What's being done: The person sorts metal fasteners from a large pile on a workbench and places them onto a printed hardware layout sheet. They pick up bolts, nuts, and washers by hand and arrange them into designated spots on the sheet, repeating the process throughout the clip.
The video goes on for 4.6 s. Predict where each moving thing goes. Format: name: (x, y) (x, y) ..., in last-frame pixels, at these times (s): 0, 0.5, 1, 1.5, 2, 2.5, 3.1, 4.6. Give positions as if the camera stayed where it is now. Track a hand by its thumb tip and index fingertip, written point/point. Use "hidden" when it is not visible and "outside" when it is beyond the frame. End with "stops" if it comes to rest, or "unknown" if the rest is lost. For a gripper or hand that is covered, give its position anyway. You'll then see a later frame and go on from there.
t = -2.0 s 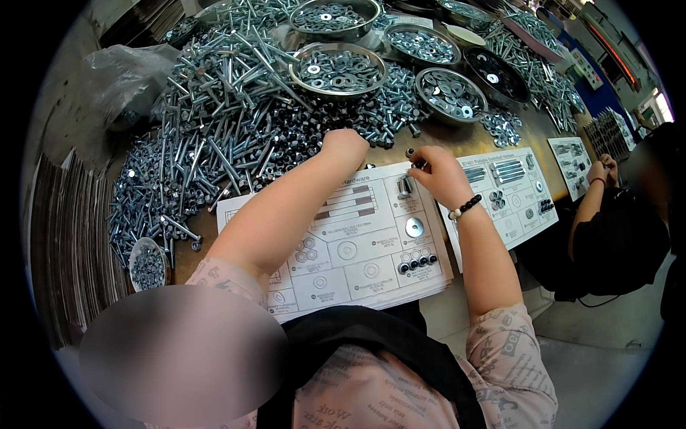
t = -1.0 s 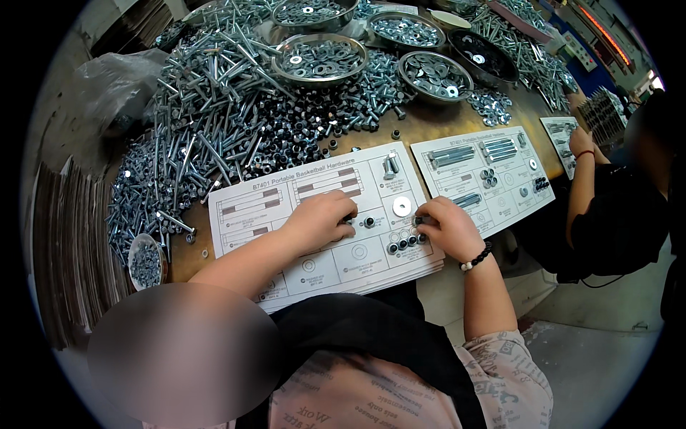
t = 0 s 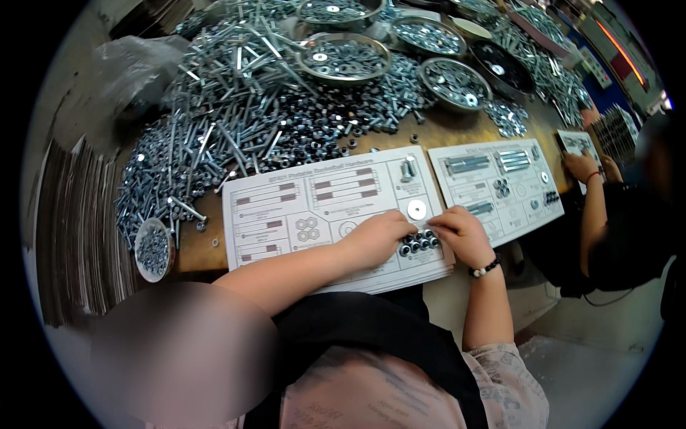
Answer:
bunch of long silver bolts: hidden hidden hidden hidden (218, 136) (226, 139) (335, 136) (346, 192)
bunch of long silver bolts: hidden hidden hidden (170, 152) (175, 160) (196, 152) (176, 149) (333, 176)
left hand: (399, 237)/(414, 232) (260, 199)/(266, 184) (209, 163)/(195, 156) (199, 162)/(195, 158) (197, 164)/(186, 165) (200, 166)/(198, 161) (182, 166)/(177, 165) (321, 216)/(318, 196)
right hand: (438, 230)/(432, 224) (373, 183)/(367, 177) (249, 150)/(257, 140) (238, 154)/(247, 140) (240, 139)/(241, 133) (239, 147)/(249, 146) (341, 164)/(332, 134) (363, 191)/(365, 182)

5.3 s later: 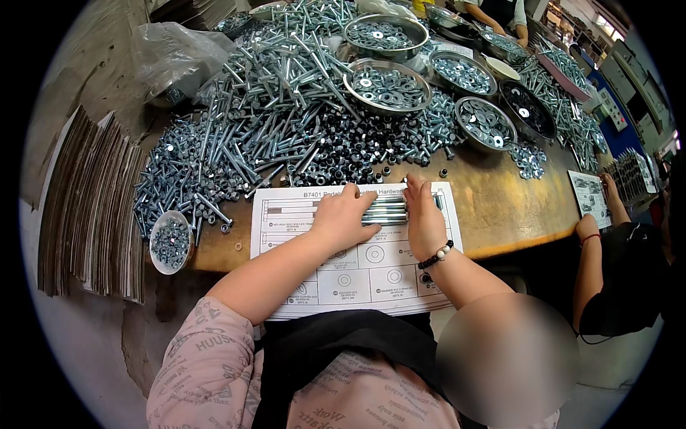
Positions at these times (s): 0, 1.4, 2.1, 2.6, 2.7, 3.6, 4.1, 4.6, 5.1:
bunch of long silver bolts: (386, 216) (371, 215) (377, 216) stops
bunch of long silver bolts: (387, 202) (370, 202) (377, 204) stops
handful of silver hex bolts: (553, 204) (553, 204) (553, 204) (553, 204) (553, 204) (553, 204) (537, 196) (344, 222) (227, 241)
left hand: (375, 228)/(371, 198) (313, 187)/(326, 181) (298, 183)/(312, 177) (294, 184)/(306, 177) (294, 184)/(306, 177) (293, 188)/(304, 180) (296, 191)/(306, 183) (343, 231)/(358, 219) (244, 223)/(251, 221)
right hand: (429, 182)/(409, 178) (408, 178)/(398, 174) (423, 184)/(410, 172) (451, 210)/(437, 193) (457, 220)/(446, 201) (533, 222)/(534, 222) (525, 203)/(534, 203) (342, 272)/(345, 217) (330, 299)/(322, 268)

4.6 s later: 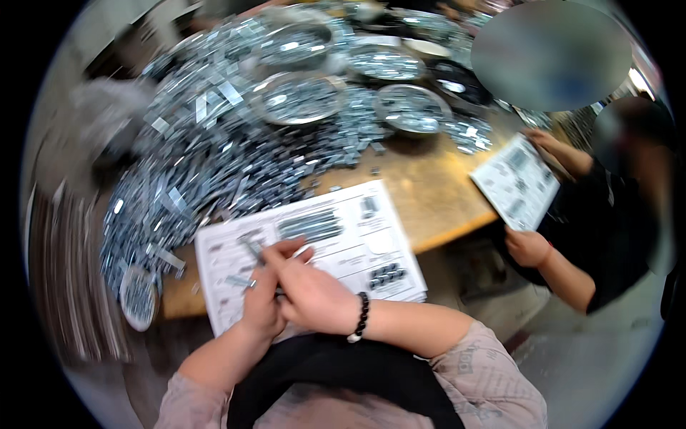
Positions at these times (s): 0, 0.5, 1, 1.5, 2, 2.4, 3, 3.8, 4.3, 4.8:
handful of silver hex bolts: (257, 257) (170, 295) (142, 206) hidden hidden hidden hidden hidden hidden hidden
bunch of medium silver bolts: hidden hidden hidden hidden hidden hidden (100, 232) (236, 285) (241, 296) (234, 302)
left hand: (271, 260)/(288, 243) (189, 270)/(195, 267) (159, 211)/(156, 210) (166, 199)/(152, 178) (112, 246)/(100, 230) (135, 255)/(128, 245) (107, 225)/(113, 224) (242, 288)/(235, 269) (238, 303)/(237, 287) (229, 304)/(226, 287)
right hand: (282, 299)/(268, 246) (281, 325)/(266, 297) (268, 327)/(255, 304) (307, 296)/(294, 277) (301, 274)/(289, 257) (281, 289)/(269, 273) (283, 280)/(275, 266) (290, 291)/(279, 274) (304, 286)/(293, 271) (297, 289)/(287, 272)

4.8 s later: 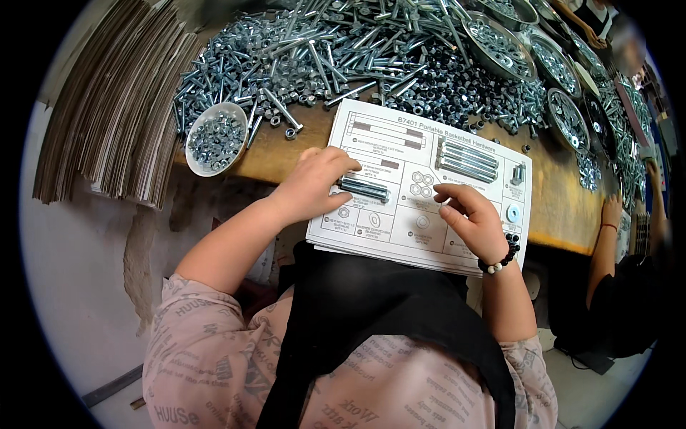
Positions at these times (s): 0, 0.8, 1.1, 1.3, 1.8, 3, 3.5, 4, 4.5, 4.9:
silver hex nut: hidden (290, 132) (304, 153) (314, 169) (343, 212) stops
dark lock nut: hidden hidden hidden hidden hidden hidden (410, 104) (406, 135) hidden hidden
few dark hex nuts: hidden hidden hidden hidden hidden hidden (474, 126) (472, 124) (482, 119) (437, 99)
left hand: (342, 188)/(352, 169) (293, 143)/(288, 127) (227, 137)/(229, 125) (228, 131)/(229, 123) (344, 215)/(348, 192) (400, 111)/(406, 100) (403, 109)/(410, 100) (398, 140)/(404, 129) (428, 111)/(436, 87) (308, 107)/(304, 87)
right hand: (440, 211)/(437, 189) (415, 197)/(410, 176) (424, 190)/(421, 172) (432, 194)/(427, 175) (436, 206)/(433, 188) (488, 136)/(489, 124) (474, 134)/(468, 123) (471, 133)/(468, 122) (480, 124)/(480, 113) (436, 102)/(433, 94)

